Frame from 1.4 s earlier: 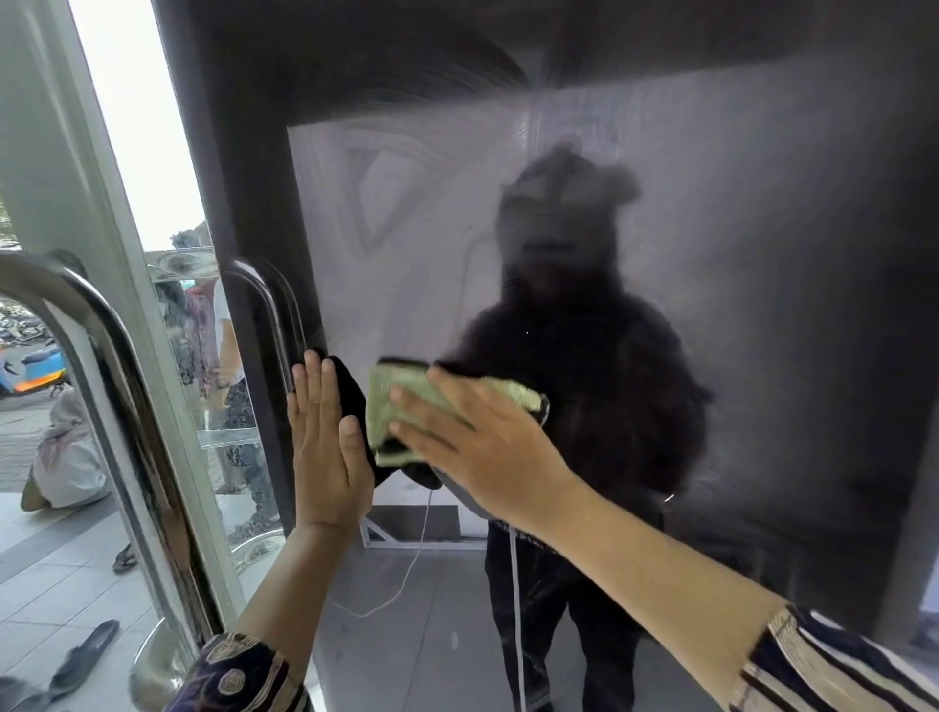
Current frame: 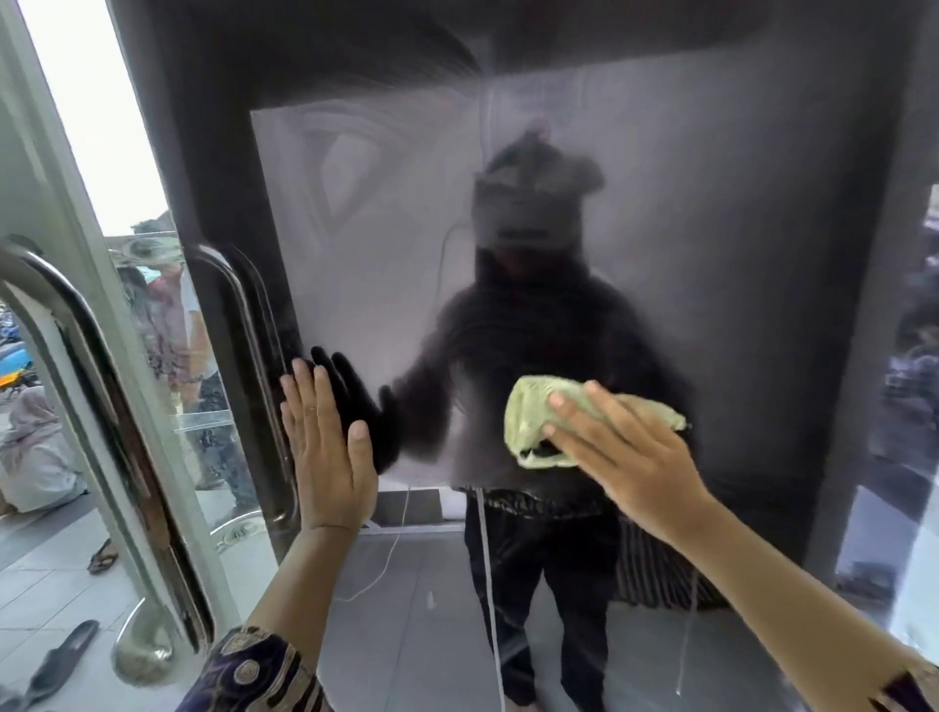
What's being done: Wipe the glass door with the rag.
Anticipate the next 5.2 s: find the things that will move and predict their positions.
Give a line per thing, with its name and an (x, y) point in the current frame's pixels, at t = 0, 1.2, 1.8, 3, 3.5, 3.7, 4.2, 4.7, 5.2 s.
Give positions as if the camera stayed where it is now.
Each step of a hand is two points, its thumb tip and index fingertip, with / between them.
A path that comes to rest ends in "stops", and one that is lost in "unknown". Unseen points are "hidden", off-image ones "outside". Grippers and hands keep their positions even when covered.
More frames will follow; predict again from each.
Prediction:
light green rag with black edging: (575, 421) (530, 505) (511, 509) outside (634, 687) (705, 694) outside outside outside
left hand: (359, 404)/(316, 364) (383, 410)/(336, 369) (402, 481)/(358, 440) (429, 661)/(389, 624) (433, 663)/(395, 626) (433, 659)/(395, 621) stops
right hand: (584, 422)/(549, 403) (541, 512)/(501, 501) (513, 511)/(479, 495) outside (657, 700)/(633, 673) outside/(722, 701) outside outside/(559, 701) outside

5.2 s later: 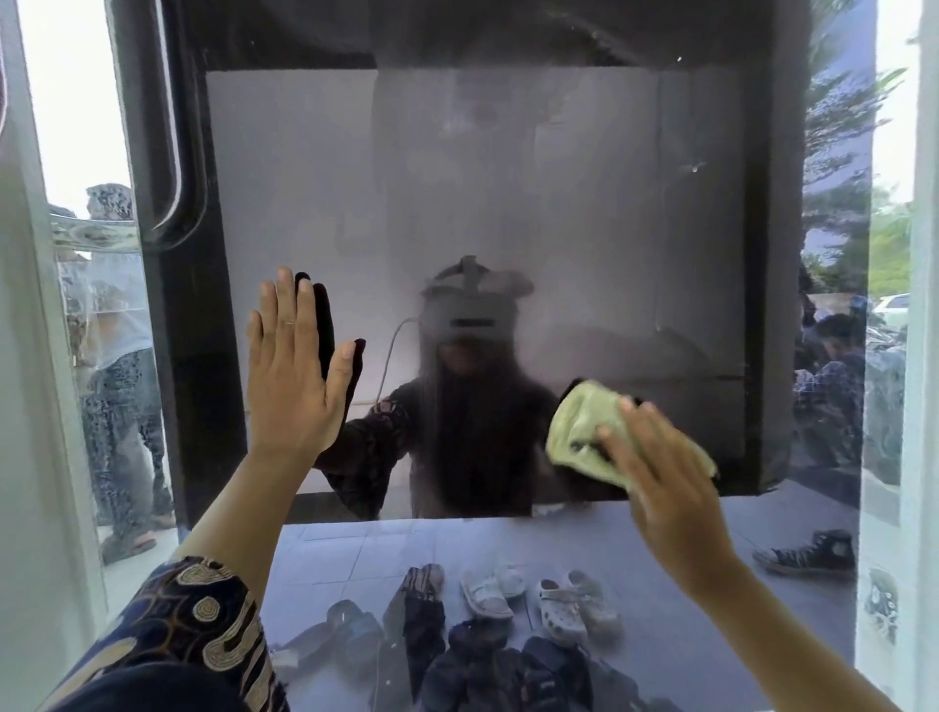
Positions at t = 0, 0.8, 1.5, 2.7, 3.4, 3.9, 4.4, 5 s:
light green rag with black edging: (613, 437) (671, 134) (536, 48) (567, 134) outside outside outside outside
left hand: (347, 329)/(301, 273) (351, 78)/(294, 61) outside outside outside outside outside outside
right hand: (643, 446)/(612, 412) (686, 176)/(702, 100) (561, 48)/(523, 34) (582, 120)/(543, 140) outside outside outside outside

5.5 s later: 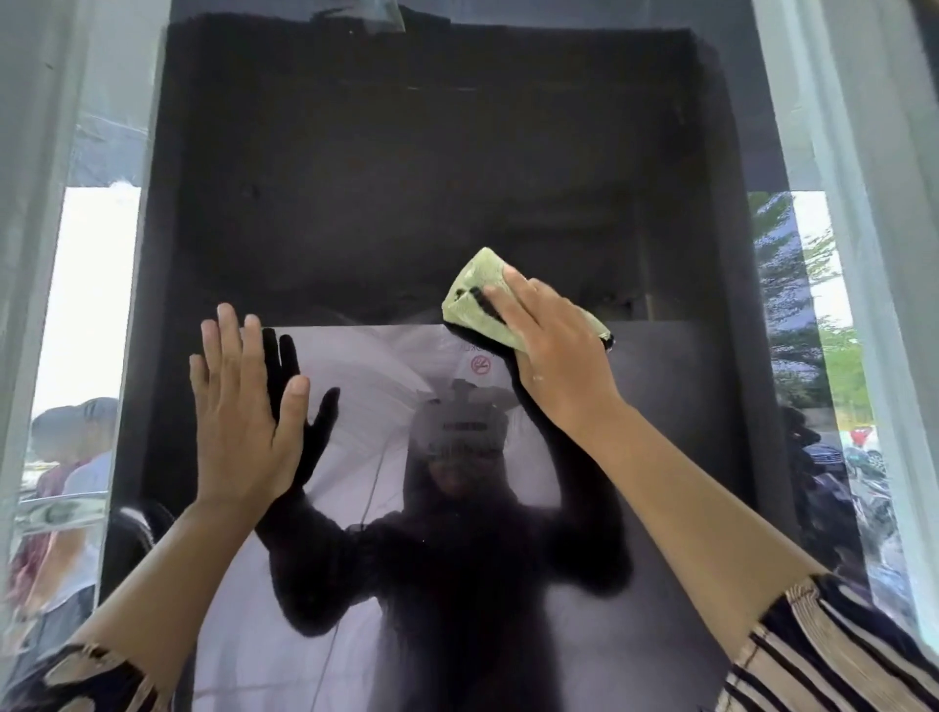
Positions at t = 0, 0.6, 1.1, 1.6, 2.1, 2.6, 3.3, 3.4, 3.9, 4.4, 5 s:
light green rag with black edging: (508, 305) (685, 331) (420, 347) (495, 531) (567, 496) (448, 704) (344, 573) (274, 556) (261, 544) (222, 645) outside
left hand: (302, 368)/(255, 309) (276, 423)/(231, 362) (253, 421)/(235, 366) (247, 488)/(223, 426) (269, 523)/(242, 464) (306, 580)/(291, 508) (358, 560)/(289, 540) (291, 540)/(227, 506) (269, 588)/(273, 517) (267, 667)/(216, 613) outside
right hand: (535, 344)/(497, 290) (678, 365)/(703, 303) (444, 378)/(407, 326) (530, 520)/(478, 506) (576, 534)/(576, 472) outside/(446, 666) (481, 573)/(496, 534) (526, 577)/(533, 544) (639, 578)/(642, 545) (724, 632)/(753, 589) (697, 707)/(741, 651)

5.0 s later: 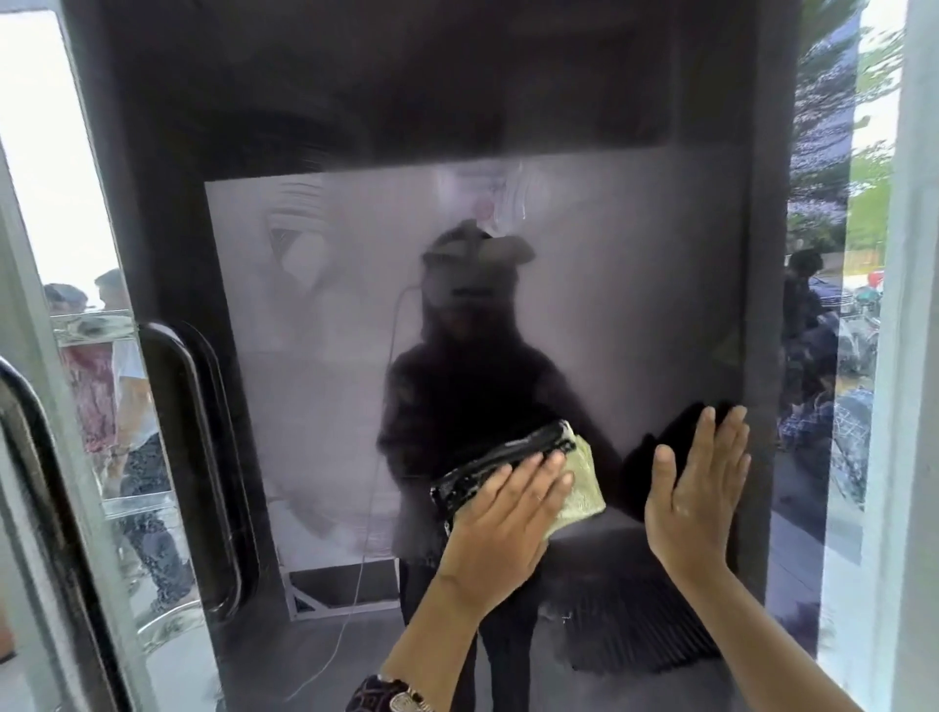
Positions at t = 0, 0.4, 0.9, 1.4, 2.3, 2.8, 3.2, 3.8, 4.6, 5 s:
light green rag with black edging: (525, 482) (353, 499) (354, 466) (509, 577) (353, 636) (394, 680) (379, 552) (225, 559) (394, 552) (370, 609)
left hand: (539, 512)/(558, 465) (372, 522)/(377, 465) (385, 481)/(361, 436) (535, 601)/(539, 554) (380, 658)/(359, 618) (437, 676)/(402, 654) (409, 565)/(369, 528) (267, 564)/(210, 548) (421, 564)/(396, 526) (404, 616)/(363, 589)
right hand: (664, 443)/(709, 406) (636, 443)/(679, 402) (654, 454)/(694, 414) (669, 525)/(709, 490) (635, 577)/(672, 538) (639, 602)/(674, 563) (616, 560)/(653, 521) (592, 552)/(627, 509) (616, 549)/(648, 505) (637, 571)/(667, 528)

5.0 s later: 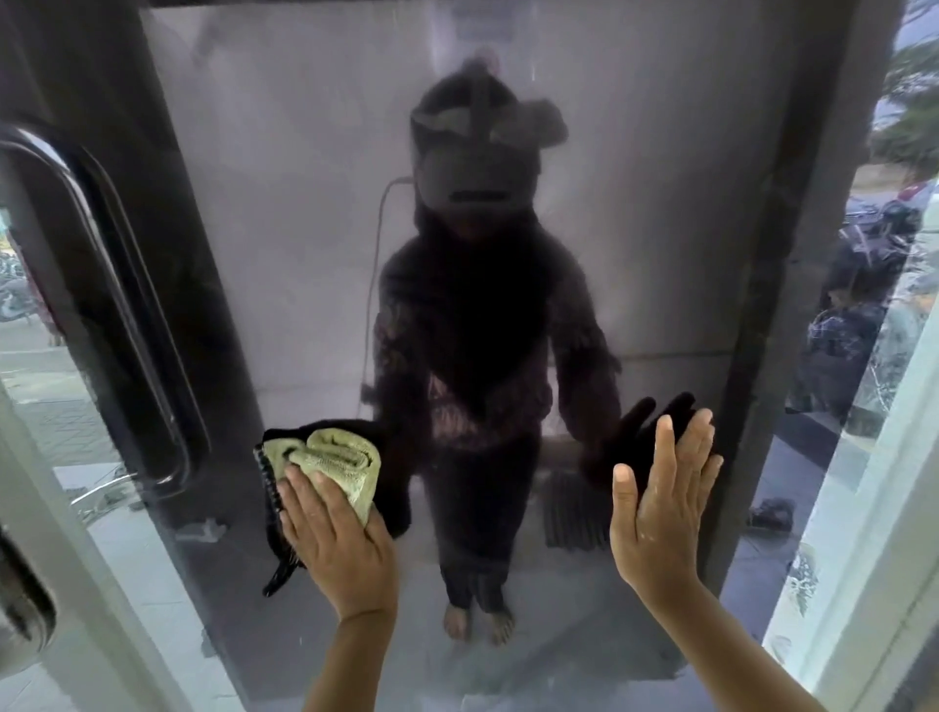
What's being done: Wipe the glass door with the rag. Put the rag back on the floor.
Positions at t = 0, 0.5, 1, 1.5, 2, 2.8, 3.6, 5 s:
light green rag with black edging: (320, 482) (471, 535) (547, 608) (434, 609) (557, 650) (426, 663) (498, 440) outside
left hand: (358, 490)/(312, 462) (502, 550)/(490, 513) (551, 632)/(584, 604) (464, 621)/(446, 588) (554, 673)/(593, 650) (417, 681)/(461, 653) (491, 470)/(495, 417) outside
right hand: (624, 451)/(664, 408) (678, 492)/(726, 462) (669, 549)/(707, 515) (651, 567)/(689, 536) (673, 612)/(714, 589) (608, 625)/(641, 586) (602, 480)/(636, 421) outside

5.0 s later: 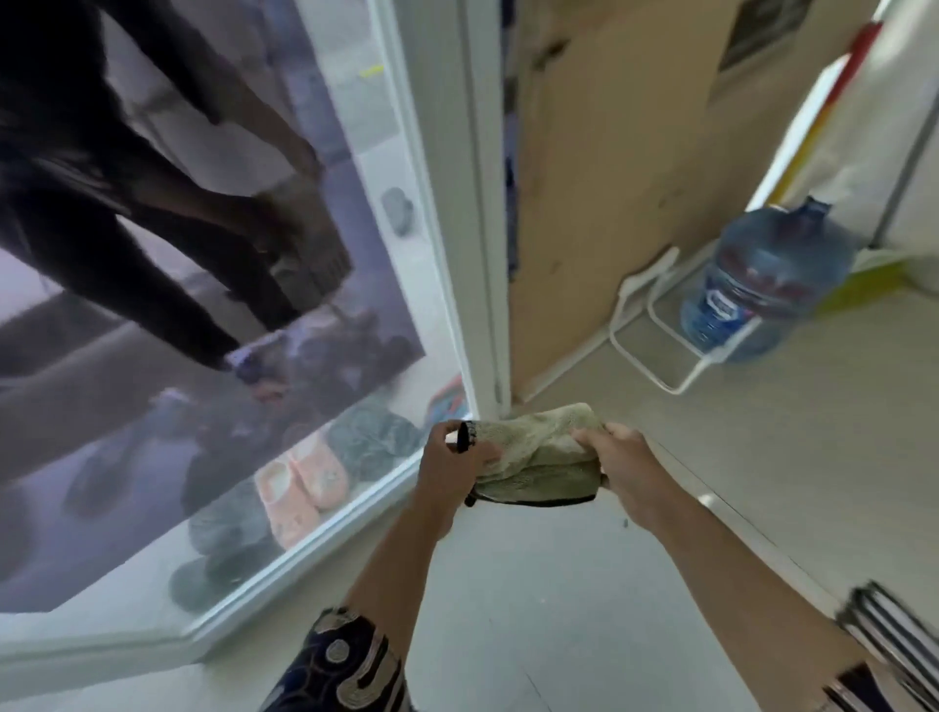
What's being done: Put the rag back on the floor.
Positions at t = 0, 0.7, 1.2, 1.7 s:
light green rag with black edging: (534, 457) (686, 528) (677, 528) (677, 528)
left hand: (500, 448)/(478, 426) (657, 499)/(654, 490) (654, 507)/(648, 492) (650, 447)/(650, 434)
right hand: (571, 434)/(564, 437) (706, 539)/(708, 534) (706, 555)/(710, 549) (716, 483)/(720, 472)

